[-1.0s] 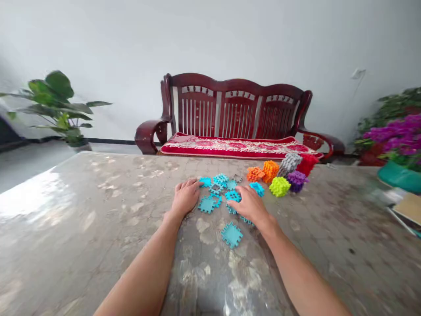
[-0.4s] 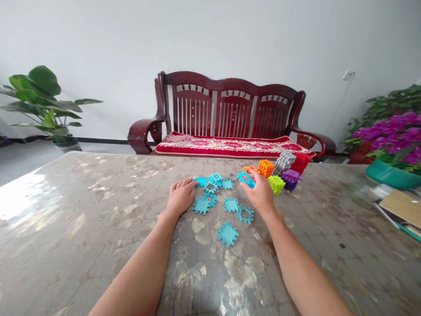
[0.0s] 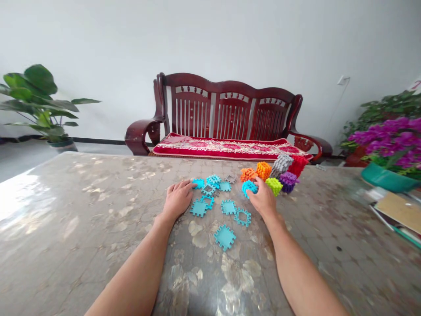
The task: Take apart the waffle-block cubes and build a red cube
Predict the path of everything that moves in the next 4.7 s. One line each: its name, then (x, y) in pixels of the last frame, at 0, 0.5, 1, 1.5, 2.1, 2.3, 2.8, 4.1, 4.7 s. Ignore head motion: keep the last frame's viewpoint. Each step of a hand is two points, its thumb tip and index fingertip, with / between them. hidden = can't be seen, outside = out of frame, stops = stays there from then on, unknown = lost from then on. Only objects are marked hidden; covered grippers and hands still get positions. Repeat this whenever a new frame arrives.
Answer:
bright blue solid waffle tile: (198, 183) (198, 183) (198, 183) (198, 183) (198, 183) (198, 183) (197, 186) (202, 183) (249, 186)
light teal solid waffle tile: (225, 237) (225, 237) (225, 237) (224, 237) (214, 216) stops
light teal window waffle tile: (213, 181) (213, 181) (213, 181) (213, 181) (213, 181) (211, 179) (220, 187) hidden (222, 184)
light teal solid waffle tile: (228, 207) (228, 207) (228, 207) (225, 209) (217, 199) stops
right hand: (249, 190)/(254, 178) (247, 192)/(254, 178) (238, 195)/(238, 184) (224, 243)/(218, 201) (219, 190)/(215, 188) (221, 185)/(214, 179) (222, 189)/(216, 185) (203, 191)/(202, 177) (250, 189)/(255, 180)

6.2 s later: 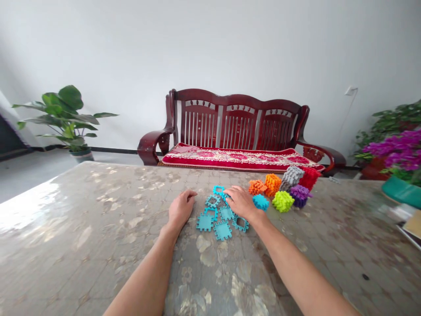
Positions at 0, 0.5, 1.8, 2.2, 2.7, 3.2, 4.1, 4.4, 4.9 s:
bright blue open waffle frame: (219, 190) (219, 190) (235, 210) (234, 208) (259, 197) stops
right hand: (228, 199)/(222, 194) (220, 192)/(219, 186) (235, 216)/(238, 202) (235, 215)/(236, 201) (260, 202)/(264, 190) (259, 205)/(267, 190) (259, 201)/(259, 191) (254, 202)/(262, 191) (258, 204)/(264, 193)

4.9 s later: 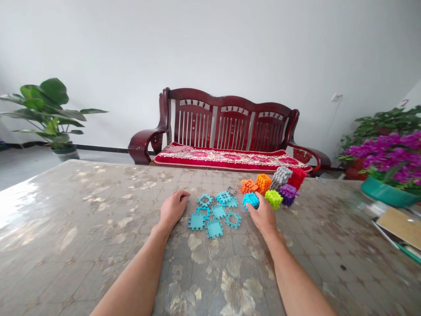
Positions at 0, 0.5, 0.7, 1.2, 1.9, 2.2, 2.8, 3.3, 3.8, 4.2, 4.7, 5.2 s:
bright blue open waffle frame: (203, 212) (203, 212) (203, 212) (203, 212) (203, 212) (203, 212) (203, 212) (203, 212) (196, 212) (197, 210) (215, 198) (253, 194)
right hand: (249, 203)/(255, 192) (248, 203)/(254, 192) (249, 203)/(255, 191) (225, 203)/(222, 199) (220, 201)/(220, 205) (227, 195)/(220, 191) (209, 212)/(206, 209) (205, 217)/(201, 210) (204, 217)/(200, 213) (202, 215)/(202, 213) (218, 203)/(219, 199) (255, 197)/(259, 192)

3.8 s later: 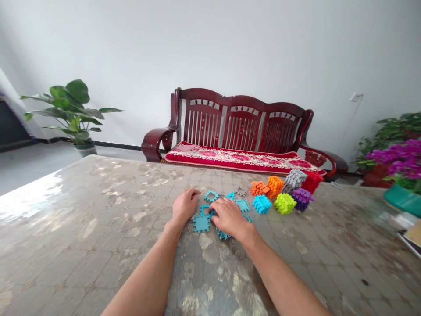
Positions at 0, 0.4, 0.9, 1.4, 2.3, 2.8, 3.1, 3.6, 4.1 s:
bright blue open waffle frame: (206, 211) (207, 210) (226, 198) (265, 196) (264, 199) stops
bright blue narrow waffle piece: (231, 196) (231, 196) (231, 196) (231, 196) (231, 196) (231, 194) (237, 192) (237, 203) (215, 216)
right hand: (214, 217)/(210, 212) (212, 215)/(212, 212) (229, 204)/(230, 199) (266, 199)/(271, 195) (238, 196)/(228, 192) (236, 195)/(230, 194) (246, 193)/(240, 191) (244, 207)/(240, 201) (245, 216)/(242, 206)

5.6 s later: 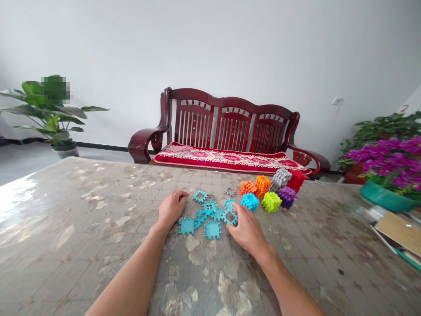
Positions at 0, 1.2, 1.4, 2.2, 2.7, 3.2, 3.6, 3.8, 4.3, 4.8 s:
light teal open waffle frame: (230, 217) (249, 200) stops
light teal solid waffle tile: (212, 229) (212, 229) (212, 229) (212, 229) (212, 229) (209, 234) (210, 232) (212, 229) (221, 213) (223, 209)
right hand: (231, 222)/(231, 204) (247, 200)/(248, 190) (233, 211)/(228, 205) (235, 205)/(232, 211) (232, 208)/(232, 203) (217, 228)/(217, 222) (213, 243)/(213, 231) (215, 241)/(216, 234) (229, 211)/(226, 216) (223, 220)/(227, 203)

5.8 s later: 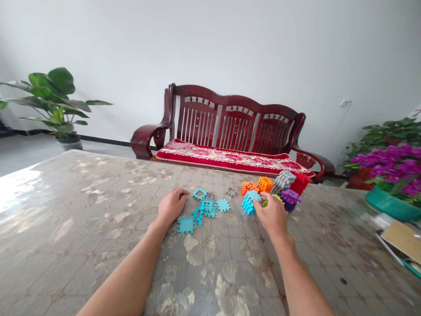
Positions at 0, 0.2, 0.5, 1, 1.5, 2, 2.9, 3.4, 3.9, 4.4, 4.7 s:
light teal solid waffle tile: (223, 205) (223, 205) (223, 205) (222, 205) (225, 209) (232, 199) (254, 196) stops
right hand: (257, 199)/(260, 195) (256, 201)/(260, 195) (256, 201)/(260, 195) (224, 211)/(221, 199) (225, 215)/(225, 203) (235, 206)/(238, 193) (257, 199)/(260, 190) (257, 198)/(261, 189) (212, 218)/(211, 200) (212, 219)/(209, 216) (223, 207)/(222, 204)

